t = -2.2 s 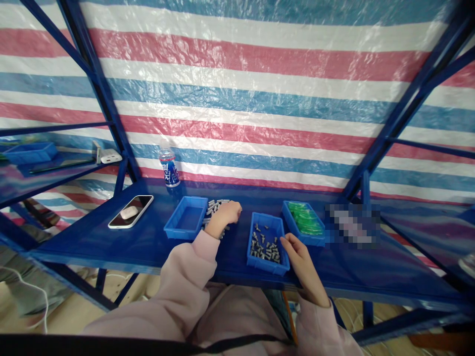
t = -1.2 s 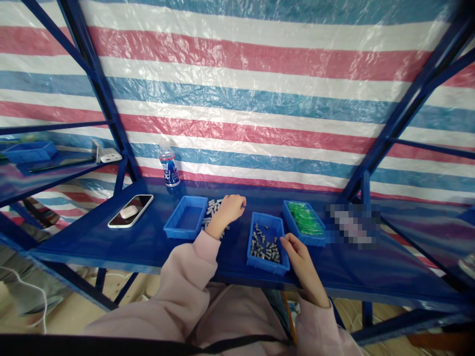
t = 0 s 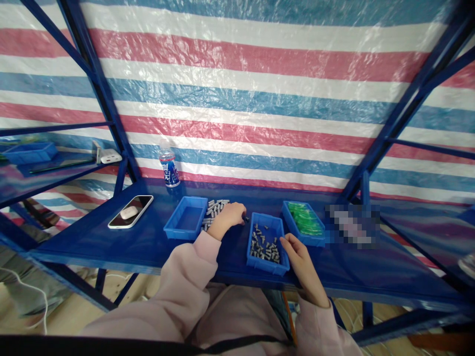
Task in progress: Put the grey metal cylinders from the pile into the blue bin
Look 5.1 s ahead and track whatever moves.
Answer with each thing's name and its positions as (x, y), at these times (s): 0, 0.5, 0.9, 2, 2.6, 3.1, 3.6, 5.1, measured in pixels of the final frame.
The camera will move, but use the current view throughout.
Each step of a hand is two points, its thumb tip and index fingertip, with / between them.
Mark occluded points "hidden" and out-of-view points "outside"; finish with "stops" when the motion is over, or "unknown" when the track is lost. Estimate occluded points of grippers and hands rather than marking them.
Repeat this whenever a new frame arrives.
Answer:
left hand: (242, 223)/(246, 219) (245, 225)/(250, 223) (242, 224)/(247, 222) (255, 213)/(259, 206) (245, 212)/(245, 212) (236, 223)/(236, 219) (236, 219)/(238, 218) (233, 206)/(236, 206)

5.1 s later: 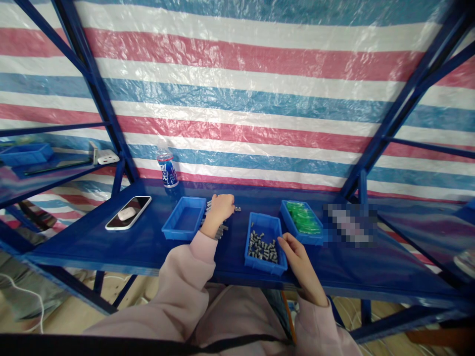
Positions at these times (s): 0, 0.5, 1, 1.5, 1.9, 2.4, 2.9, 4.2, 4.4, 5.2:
left hand: (232, 206)/(234, 206) (227, 208)/(230, 211) (228, 209)/(231, 212) (231, 208)/(234, 211) (248, 210)/(250, 207) (252, 217)/(255, 214) (230, 208)/(234, 209) (254, 212)/(257, 211) (254, 215)/(257, 215) (234, 213)/(239, 215)

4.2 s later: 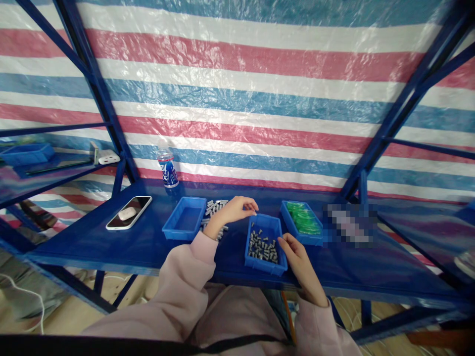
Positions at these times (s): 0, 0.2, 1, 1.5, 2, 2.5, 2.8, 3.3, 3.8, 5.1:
left hand: (254, 213)/(257, 211) (254, 215)/(257, 216) (234, 213)/(239, 215) (248, 207)/(252, 203) (249, 210)/(253, 208) (233, 216)/(237, 215) (234, 217)/(237, 215) (247, 209)/(251, 202) (254, 213)/(259, 205) (237, 210)/(241, 211)

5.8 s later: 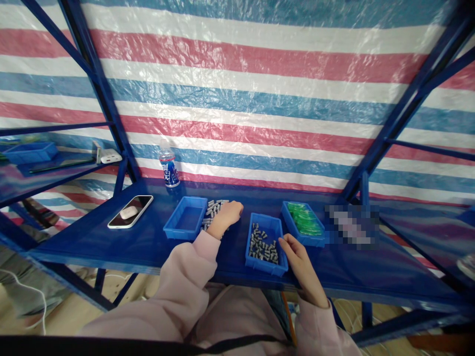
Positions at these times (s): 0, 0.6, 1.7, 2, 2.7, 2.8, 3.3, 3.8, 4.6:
left hand: (236, 215)/(241, 217) (258, 212)/(261, 207) (239, 218)/(240, 216) (239, 218)/(240, 215) (239, 218)/(243, 219) (239, 217)/(243, 219) (242, 208)/(247, 207) (244, 205)/(248, 201) (255, 213)/(258, 211)

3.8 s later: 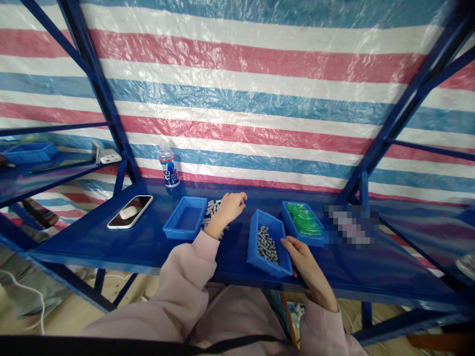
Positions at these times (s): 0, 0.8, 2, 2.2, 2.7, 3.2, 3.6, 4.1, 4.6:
small grey metal cylinder: hidden (255, 212) (252, 229) stops
left hand: (244, 205)/(248, 201) (255, 213)/(258, 211) (232, 213)/(239, 214) (233, 215)/(239, 217) (254, 210)/(254, 210) (240, 196)/(245, 195) (230, 208)/(234, 209) (226, 211)/(230, 213) (226, 211)/(231, 214)

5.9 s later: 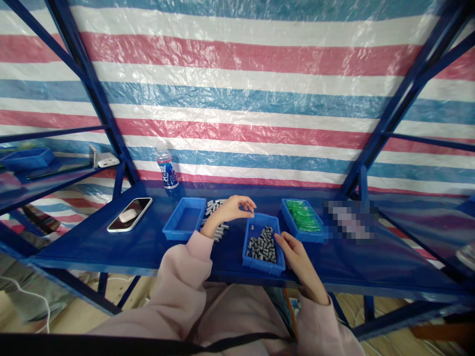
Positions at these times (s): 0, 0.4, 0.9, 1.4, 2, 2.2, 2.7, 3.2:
blue plastic bin with grey metal cylinders: (263, 243) (263, 243) (263, 243) (263, 243) (263, 243) (265, 243) (265, 239) (277, 222)
small grey metal cylinder: (251, 210) (255, 230) (255, 230) (255, 230) hidden hidden hidden hidden
left hand: (255, 216)/(256, 209) (238, 205)/(240, 203) (229, 210)/(234, 211) (243, 209)/(246, 204) (262, 237)/(264, 225) (262, 249)/(253, 224) (263, 263)/(252, 231) (277, 242)/(270, 217)
right hand: (275, 235)/(282, 248) (275, 235)/(282, 249) (275, 235)/(283, 249) (275, 235)/(283, 249) (275, 235)/(282, 248) (276, 240)/(279, 247) (276, 262)/(287, 238) (291, 244)/(319, 228)

